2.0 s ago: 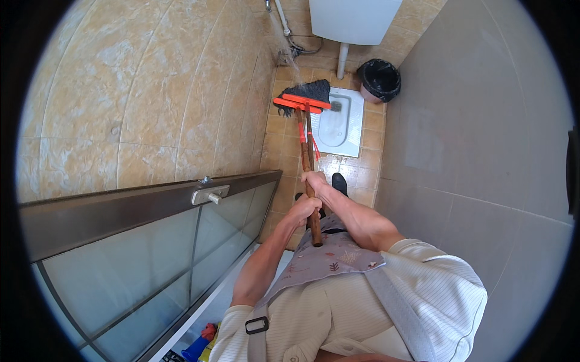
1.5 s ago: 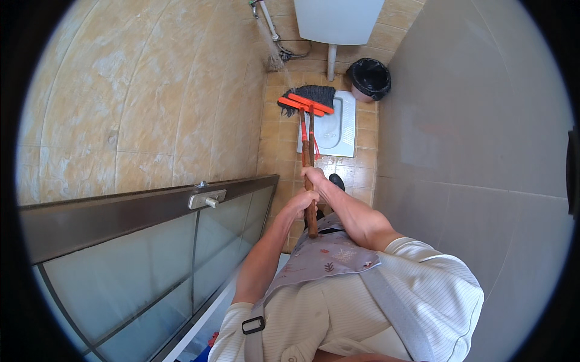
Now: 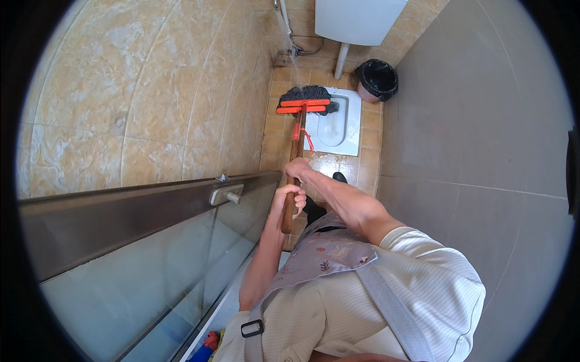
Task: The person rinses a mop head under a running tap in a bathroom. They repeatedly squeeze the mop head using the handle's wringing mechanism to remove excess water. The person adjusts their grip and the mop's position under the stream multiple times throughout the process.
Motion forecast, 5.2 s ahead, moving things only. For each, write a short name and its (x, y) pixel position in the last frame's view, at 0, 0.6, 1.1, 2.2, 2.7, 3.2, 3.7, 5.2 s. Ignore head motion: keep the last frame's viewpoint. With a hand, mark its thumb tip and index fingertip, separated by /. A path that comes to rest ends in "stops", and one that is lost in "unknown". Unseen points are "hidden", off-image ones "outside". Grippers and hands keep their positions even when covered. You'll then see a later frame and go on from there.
wooden-handled mop with orange clamp and dark strands: (295, 147) (295, 125) (296, 125) (301, 136) (289, 172) (312, 181) (334, 175) (325, 194)
wooden-handled mop with orange clamp and dark strands: (302, 140) (301, 119) (302, 121) (307, 135) (294, 171) (318, 180) (340, 175) (330, 194)
left hand: (297, 186)/(298, 188) (297, 161)/(297, 164) (298, 185)/(296, 187) (310, 247)/(297, 237) (290, 263)/(289, 256) (291, 283)/(295, 273) (305, 268)/(306, 256) (280, 284)/(279, 269)
right hand: (286, 170)/(291, 170) (288, 148)/(292, 150) (288, 150)/(292, 153) (296, 169)/(306, 163) (282, 197)/(291, 191) (297, 214)/(306, 213) (322, 192)/(325, 193) (304, 215)/(305, 214)

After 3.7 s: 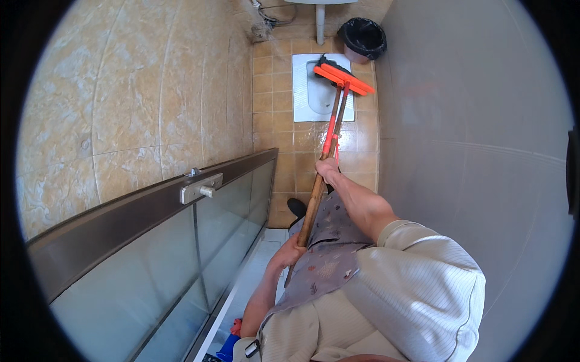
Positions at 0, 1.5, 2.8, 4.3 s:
wooden-handled mop with orange clamp and dark strands: (327, 145) (320, 165) (289, 188) (309, 153)
wooden-handled mop with orange clamp and dark strands: (334, 143) (326, 165) (295, 188) (315, 153)
left hand: (306, 249)/(307, 235) (285, 267)/(283, 251) (272, 280)/(274, 272) (304, 264)/(299, 254)
right hand: (318, 164)/(322, 164) (303, 191)/(303, 190) (280, 204)/(283, 205) (301, 197)/(307, 194)

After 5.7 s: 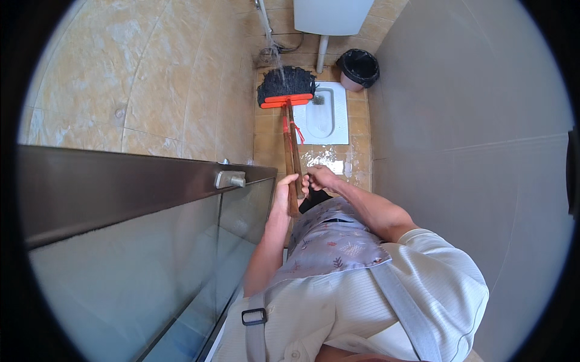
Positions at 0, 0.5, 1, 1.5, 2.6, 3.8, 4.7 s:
wooden-handled mop with orange clamp and dark strands: (288, 143) (292, 136) (317, 107) (316, 96) (292, 73) (286, 68) (287, 73)
wooden-handled mop with orange clamp and dark strands: (295, 140) (299, 133) (320, 102) (330, 89) (340, 61) (346, 59) (358, 67)
left hand: (296, 175)/(306, 177) (303, 155)/(311, 156) (308, 123)/(317, 123) (297, 108)/(302, 107) (262, 51)/(259, 56) (239, 40)/(240, 44) (225, 55)/(227, 58)
right hand: (307, 169)/(308, 176) (329, 161)/(330, 164) (330, 143)/(318, 131) (329, 113)/(323, 103) (352, 41)/(350, 43) (378, 37)/(375, 33) (405, 54)/(404, 50)

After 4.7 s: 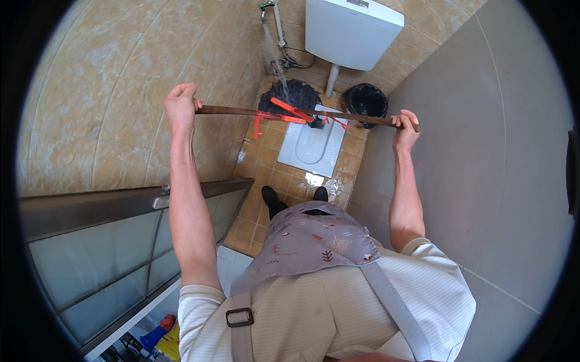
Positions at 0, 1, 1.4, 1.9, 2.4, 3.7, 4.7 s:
wooden-handled mop with orange clamp and dark strands: (251, 112) (250, 115) (249, 122) (257, 143) (257, 147) (245, 131) (304, 91)
wooden-handled mop with orange clamp and dark strands: (343, 115) (343, 130) (332, 125) (314, 137) (287, 145) (253, 127) (306, 84)
left hand: (193, 83)/(195, 86) (193, 86)/(196, 89) (199, 100)/(203, 107) (207, 160)/(211, 178) (226, 160)/(227, 176) (222, 150)/(221, 146) (313, 43)/(309, 79)
right hand: (402, 115)/(402, 110) (406, 148)/(407, 143) (375, 127)/(376, 123) (333, 146)/(333, 147) (270, 173)/(271, 170) (253, 146)/(253, 137) (289, 89)/(280, 87)

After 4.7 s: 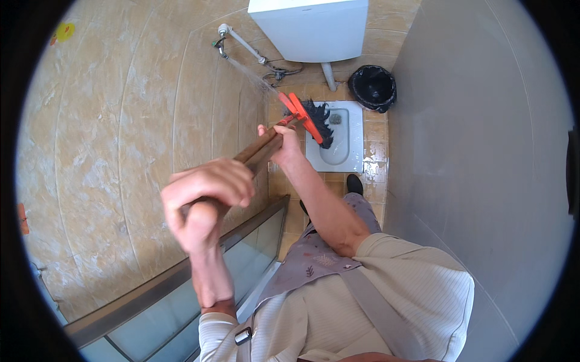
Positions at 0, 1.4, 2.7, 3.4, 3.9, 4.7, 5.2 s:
wooden-handled mop with orange clamp and dark strands: (275, 145) (279, 164) (280, 168) (264, 181) (237, 188) (265, 169) (264, 170)
wooden-handled mop with orange clamp and dark strands: (274, 136) (279, 155) (281, 161) (262, 174) (234, 181) (266, 162) (265, 163)
left hand: (195, 210)/(235, 201) (273, 229)/(277, 225) (279, 224)/(245, 206) (194, 238)/(198, 244) (149, 298)/(160, 295) (246, 200)/(242, 202) (249, 196)/(245, 199)
right hand: (274, 124)/(266, 124) (280, 164)/(281, 166) (277, 163)/(278, 165) (271, 147)/(264, 152) (238, 151)/(239, 152) (259, 165)/(257, 166) (266, 160)/(271, 165)

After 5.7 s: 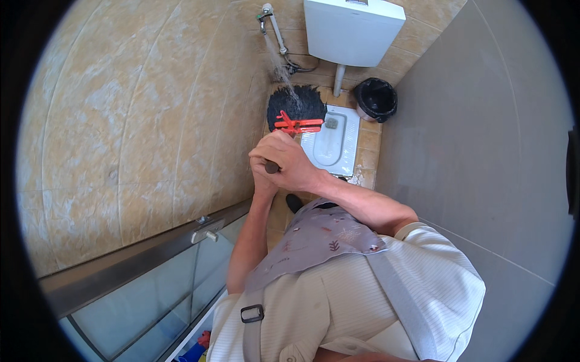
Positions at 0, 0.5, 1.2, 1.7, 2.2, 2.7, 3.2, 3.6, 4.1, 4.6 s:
wooden-handled mop with orange clamp and dark strands: (285, 137) (278, 147) (281, 149) (281, 151) (279, 155) (279, 154) stops
wooden-handled mop with orange clamp and dark strands: (288, 130) (322, 119) (348, 133) (355, 131) (364, 133) (368, 137) (369, 136) (367, 133) (337, 127) (267, 145)
left hand: (287, 155)/(281, 147) (272, 164)/(274, 165) (274, 171)/(276, 173) (278, 171)/(279, 173) (279, 171)/(279, 173) (276, 170)/(277, 171) (277, 169)/(278, 171) (281, 169)/(281, 170) (282, 172)/(282, 170) (268, 162)/(247, 149)
right hand: (260, 165)/(254, 153) (367, 97)/(363, 99) (405, 131)/(403, 132) (425, 122)/(422, 121) (451, 132)/(449, 132) (455, 147)/(454, 144) (455, 145)/(455, 143) (451, 133)/(450, 132) (380, 106)/(377, 108) (196, 199)/(202, 196)

